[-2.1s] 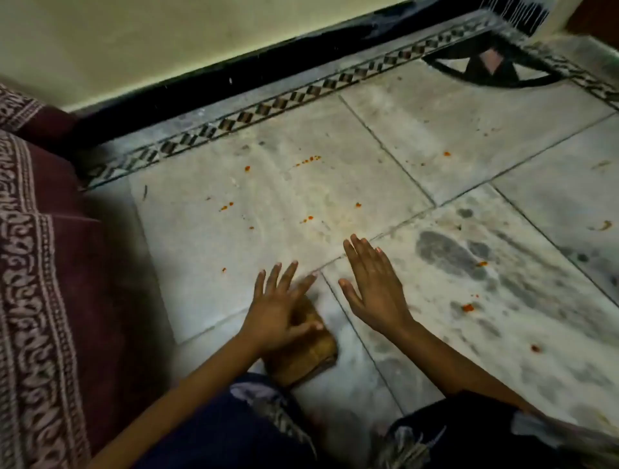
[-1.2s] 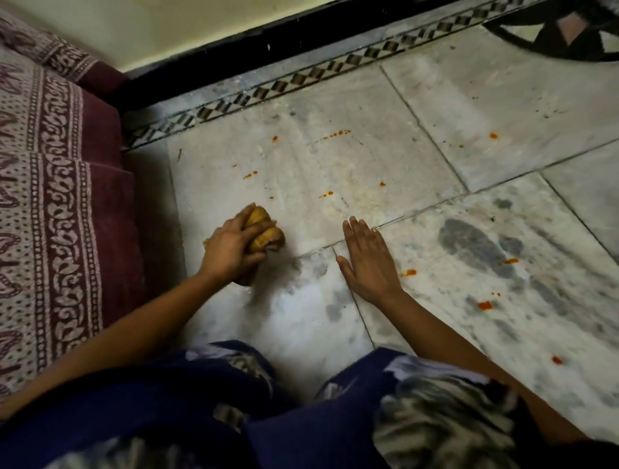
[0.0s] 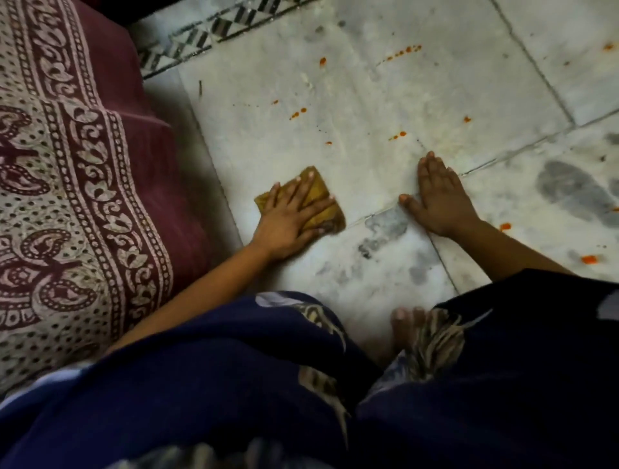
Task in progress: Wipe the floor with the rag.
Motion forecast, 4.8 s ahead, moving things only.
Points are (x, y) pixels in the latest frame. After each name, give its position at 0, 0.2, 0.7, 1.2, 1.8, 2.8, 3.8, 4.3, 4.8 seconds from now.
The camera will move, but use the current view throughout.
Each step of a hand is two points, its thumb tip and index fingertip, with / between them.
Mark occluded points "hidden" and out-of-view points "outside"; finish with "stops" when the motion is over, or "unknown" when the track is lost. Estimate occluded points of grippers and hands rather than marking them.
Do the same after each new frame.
mustard yellow rag: (302, 204) (269, 191) (274, 190) (292, 177) (311, 141) (266, 127) (240, 119) (234, 113) (238, 112)
left hand: (322, 227)/(328, 194) (292, 203)/(286, 172) (294, 207)/(291, 174) (313, 199)/(312, 166) (333, 162)/(331, 132) (291, 135)/(280, 109) (265, 126)/(247, 104) (258, 116)/(236, 96) (262, 115)/(244, 97)
right hand: (402, 195)/(425, 159) (399, 193)/(421, 159) (405, 181)/(431, 153) (411, 172)/(438, 142) (409, 175)/(435, 143) (399, 159)/(428, 127) stops

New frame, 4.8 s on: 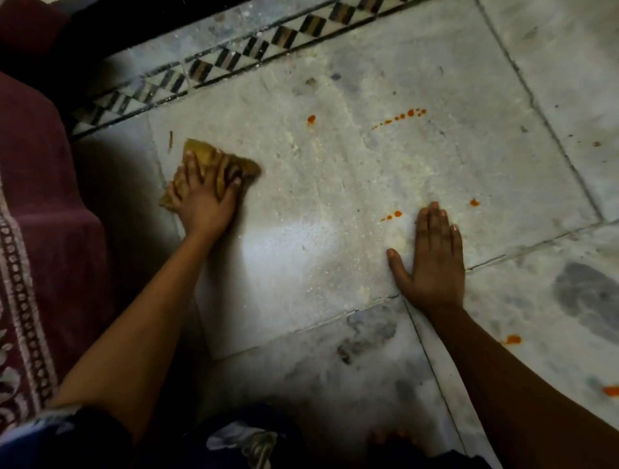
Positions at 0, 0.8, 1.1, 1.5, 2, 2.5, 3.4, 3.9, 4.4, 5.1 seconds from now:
mustard yellow rag: (209, 174) (312, 119) (282, 143) (309, 181) (308, 175) (335, 149) (413, 142) (443, 122) (466, 103) (459, 165)
left hand: (237, 179)/(219, 155) (339, 142)/(330, 108) (304, 166)/(305, 131) (326, 214)/(332, 178) (326, 205)/(331, 164) (356, 182)/(351, 140) (426, 184)/(437, 148) (465, 166)/(469, 128) (492, 144)/(492, 109) (470, 198)/(479, 170)
right hand: (393, 246)/(427, 209) (392, 245)/(426, 208) (392, 246)/(426, 209) (392, 246)/(426, 209) (420, 249)/(449, 212) (478, 229)/(522, 203) (473, 223)/(517, 198) stops

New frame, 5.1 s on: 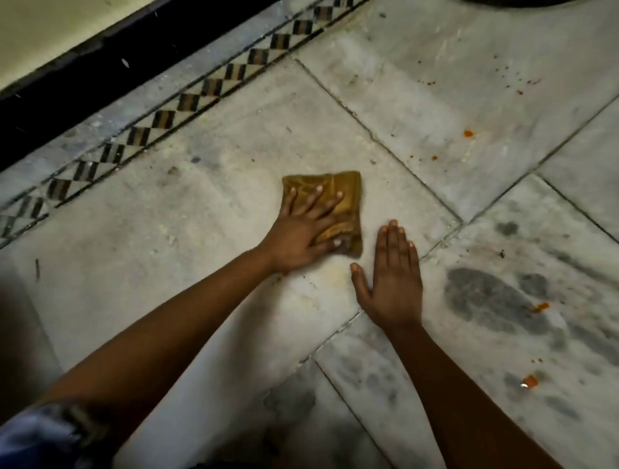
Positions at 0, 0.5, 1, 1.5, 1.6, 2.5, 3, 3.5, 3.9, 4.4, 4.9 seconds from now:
mustard yellow rag: (324, 211) (342, 227) (344, 219) (293, 241) (275, 286) (255, 237) (216, 229) (287, 246) (324, 145) (275, 236) (303, 264)
left hand: (340, 241)/(347, 208) (365, 268)/(374, 227) (371, 259)/(375, 220) (320, 277)/(326, 237) (293, 332)/(302, 279) (297, 271)/(286, 228) (258, 251)/(249, 211) (297, 288)/(314, 255) (355, 178)/(360, 139) (288, 277)/(316, 237) (304, 315)/(338, 279)
right hand: (357, 260)/(385, 226) (363, 276)/(398, 245) (361, 279)/(396, 243) (351, 285)/(374, 247) (342, 289)/(362, 250) (341, 291)/(359, 250) (367, 277)/(403, 239) (366, 269)/(403, 233) (367, 269)/(403, 234) (373, 286)/(410, 248) (373, 295)/(410, 250)

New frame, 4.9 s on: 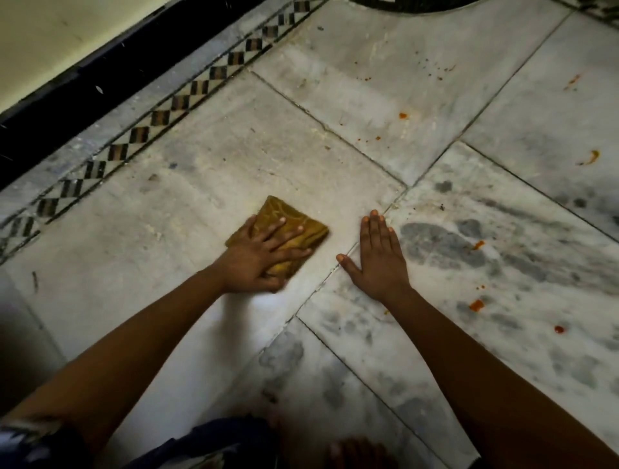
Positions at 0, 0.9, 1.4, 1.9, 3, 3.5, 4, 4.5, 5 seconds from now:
mustard yellow rag: (278, 238) (297, 180) (308, 125) (286, 101) (355, 66) (361, 75) (349, 81) (349, 109) (343, 127)
left hand: (285, 282)/(310, 246) (307, 168)/(297, 121) (317, 97)/(298, 90) (293, 81)/(275, 64) (381, 80)/(377, 55) (387, 98)/(389, 73) (378, 108)/(373, 77) (376, 122)/(379, 95) (364, 141)/(369, 112)
right hand: (339, 253)/(367, 215) (399, 214)/(421, 169) (419, 167)/(447, 126) (405, 124)/(438, 85) (401, 138)/(431, 122) stops

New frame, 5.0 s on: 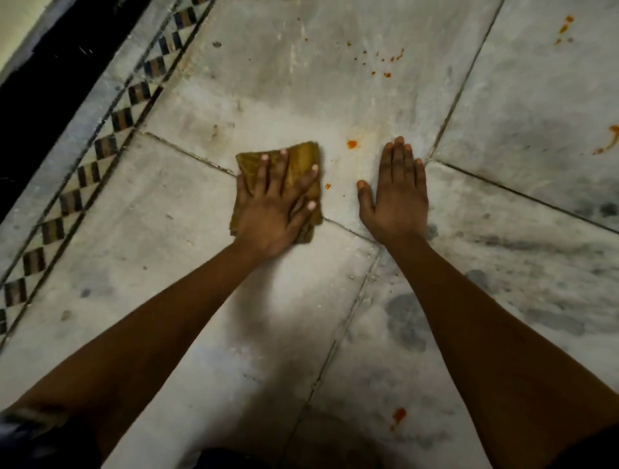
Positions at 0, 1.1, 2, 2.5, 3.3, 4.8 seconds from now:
mustard yellow rag: (279, 190) (293, 156) (324, 123) (344, 127) (264, 53) (311, 71)
left hand: (310, 200)/(305, 159) (320, 163)/(309, 118) (351, 129)/(356, 94) (370, 136)/(378, 102) (289, 46)/(272, 16) (335, 68)/(332, 43)
right hand: (362, 178)/(392, 142) (373, 177)/(400, 142) (373, 177)/(401, 143) (373, 177)/(404, 146) (385, 100)/(422, 70) (385, 101)/(424, 68)

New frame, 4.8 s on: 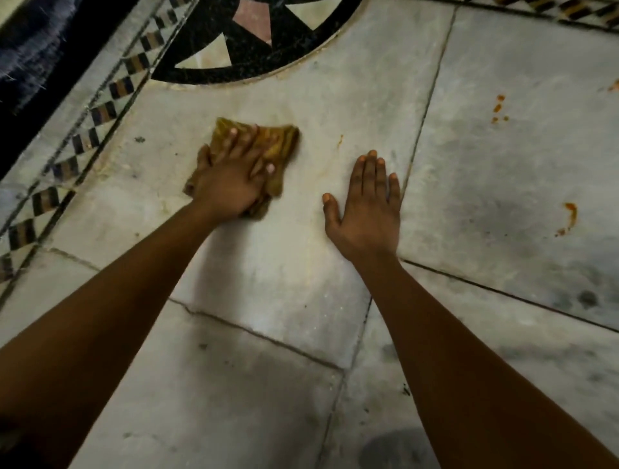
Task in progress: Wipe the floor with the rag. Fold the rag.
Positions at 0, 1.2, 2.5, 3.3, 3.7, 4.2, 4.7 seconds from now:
mustard yellow rag: (245, 164) (260, 126) (227, 133) (288, 299) outside hidden hidden
left hand: (270, 162)/(265, 133) (295, 121)/(286, 94) (264, 135)/(250, 100) (284, 261)/(294, 262) outside unknown
right hand: (329, 193)/(365, 155) (355, 206)/(391, 169) (353, 208)/(390, 171) (407, 283)/(443, 232) outside unknown

